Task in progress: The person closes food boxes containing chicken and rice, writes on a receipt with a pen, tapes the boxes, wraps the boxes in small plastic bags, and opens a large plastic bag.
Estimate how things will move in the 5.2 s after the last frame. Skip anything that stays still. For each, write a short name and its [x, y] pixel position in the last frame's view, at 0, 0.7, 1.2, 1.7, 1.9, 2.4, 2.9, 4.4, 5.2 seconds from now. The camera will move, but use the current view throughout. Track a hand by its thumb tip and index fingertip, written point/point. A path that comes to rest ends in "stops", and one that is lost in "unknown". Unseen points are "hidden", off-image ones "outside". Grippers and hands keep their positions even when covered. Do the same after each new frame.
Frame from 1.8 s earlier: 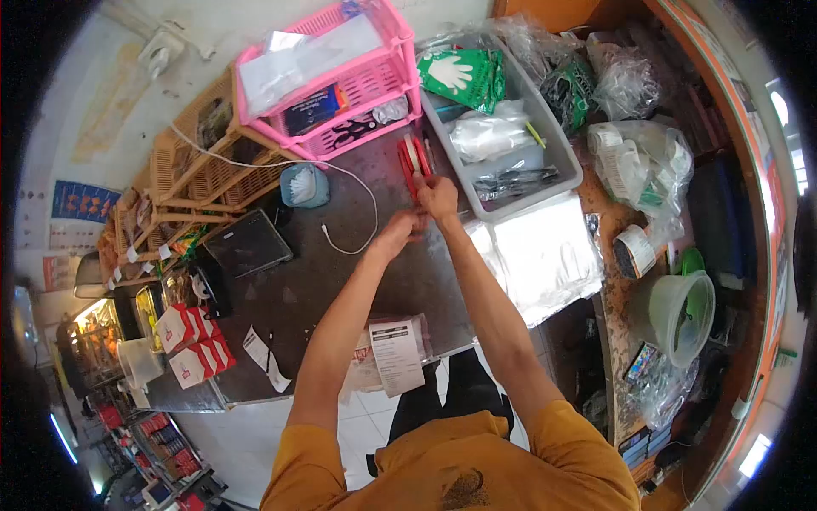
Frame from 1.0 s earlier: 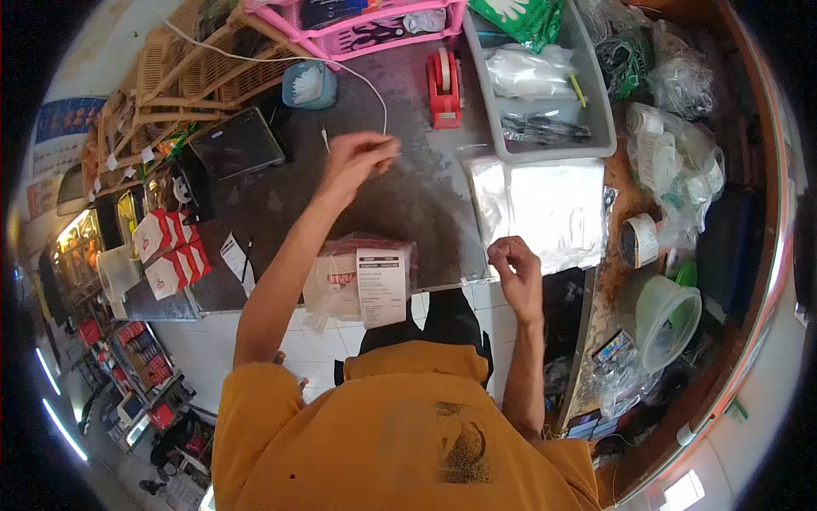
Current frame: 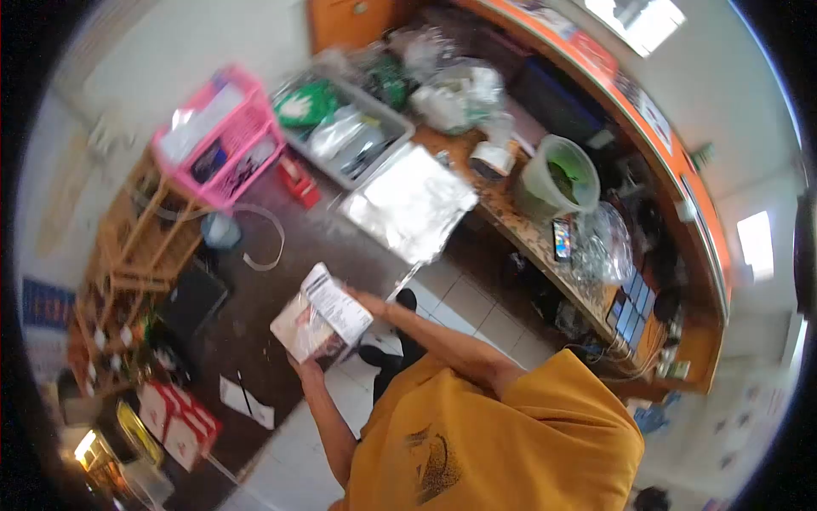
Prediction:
plastic-wrapped food boxes with receipt: [319, 318] [491, 178] [483, 156] stops
large clear plastic bag: hidden hidden hidden hidden hidden hidden [414, 191] [407, 181] [432, 183]
left hand: [297, 339]/[294, 328] [459, 150]/[462, 157] [451, 136]/[454, 142] [411, 202]/[409, 198] [345, 318]/[346, 311] [359, 323]/[363, 319] [420, 195]/[412, 170] [432, 210]/[421, 198] [420, 216]/[411, 206]
right hand: [344, 288]/[344, 294] [521, 195]/[505, 194] [513, 168]/[504, 167] [487, 219]/[485, 219] [433, 218]/[431, 199] [423, 175]/[420, 175] [442, 219]/[436, 213] [426, 175]/[425, 178] [443, 147]/[442, 145]

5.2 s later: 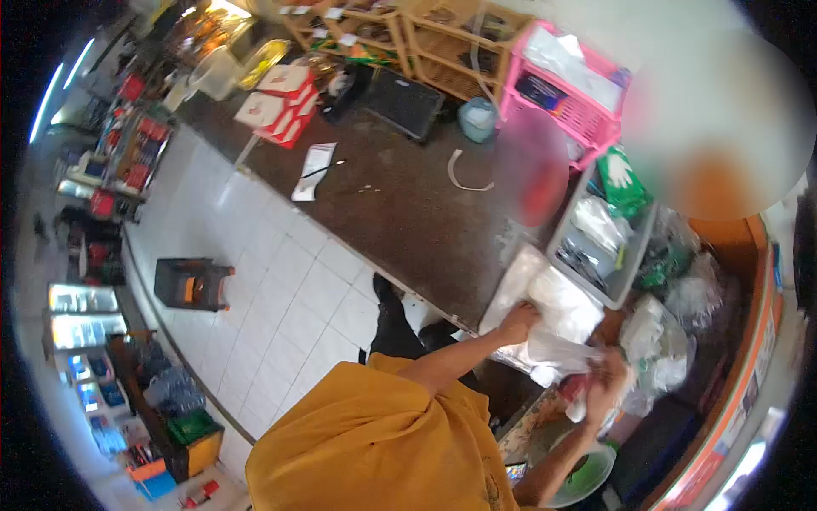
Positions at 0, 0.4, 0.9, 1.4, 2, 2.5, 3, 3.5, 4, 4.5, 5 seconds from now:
large clear plastic bag: [562, 345] [613, 384] [610, 365] [527, 326] [411, 254] [340, 230] [398, 229] [410, 265] [353, 269] [360, 261] [376, 265]
left hand: [528, 332]/[538, 321] [589, 356]/[607, 332] [576, 311]/[607, 329] [483, 301]/[486, 298] [336, 228]/[321, 232] [294, 204]/[297, 192] [324, 233]/[327, 221] [346, 240]/[354, 240] [278, 213]/[294, 209] [312, 202]/[325, 212] [331, 208]/[346, 218]
right hand: [597, 358]/[599, 357] [677, 408]/[671, 381] [623, 373]/[625, 369] [616, 349]/[620, 346] [523, 292]/[534, 292] [422, 249]/[424, 233] [454, 304]/[459, 303] [521, 307]/[525, 288] [482, 308]/[485, 274] [455, 294]/[464, 281] [340, 255]/[342, 248]

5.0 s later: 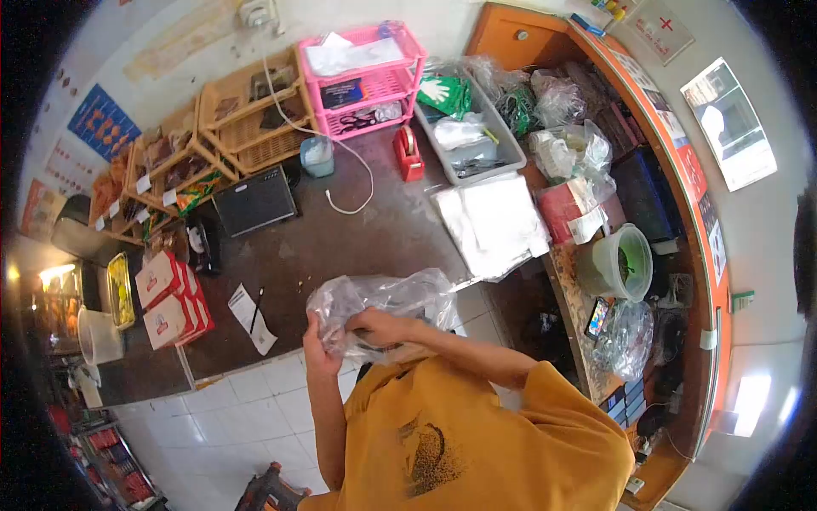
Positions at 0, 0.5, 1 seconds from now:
large clear plastic bag: [383, 310] [405, 261] [394, 277]
left hand: [311, 315]/[327, 309] [365, 303]/[341, 286] [333, 323]/[333, 329]
right hand: [355, 334]/[349, 331] [421, 250]/[415, 244] [426, 149]/[420, 137]

